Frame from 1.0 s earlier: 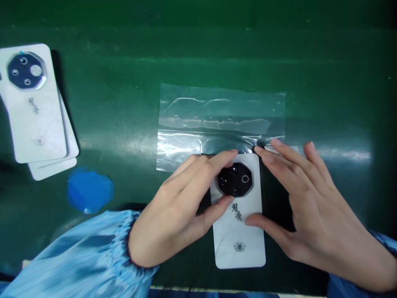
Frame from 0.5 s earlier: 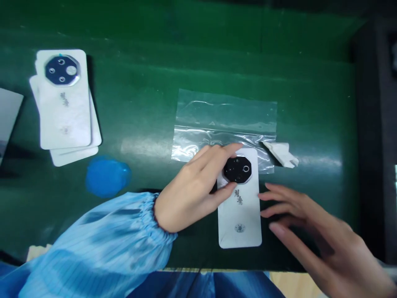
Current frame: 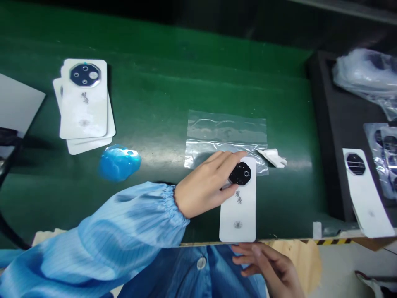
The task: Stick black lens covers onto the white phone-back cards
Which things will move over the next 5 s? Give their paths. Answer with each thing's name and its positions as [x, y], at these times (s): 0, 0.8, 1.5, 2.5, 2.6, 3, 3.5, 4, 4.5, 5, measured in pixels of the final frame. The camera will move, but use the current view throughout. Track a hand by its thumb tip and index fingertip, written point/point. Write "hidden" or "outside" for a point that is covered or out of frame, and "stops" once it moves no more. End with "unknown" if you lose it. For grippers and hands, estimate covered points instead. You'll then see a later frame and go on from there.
white phone-back card: [238, 199] [249, 203] [252, 197] [254, 198] [255, 199] [255, 198] [254, 198] [242, 196] [244, 193] [244, 193]
black octagonal lens cover: [239, 173] [248, 174] [256, 174] [261, 178] [263, 178] [261, 177] [259, 175] [237, 166] stops
left hand: [236, 183]/[248, 156] [242, 186]/[255, 152] [241, 192]/[285, 154] [244, 193]/[283, 161] [244, 194]/[282, 165] [243, 193]/[277, 158] [240, 192]/[264, 150] [232, 178]/[239, 142] [236, 176]/[245, 148] [242, 177]/[245, 144]

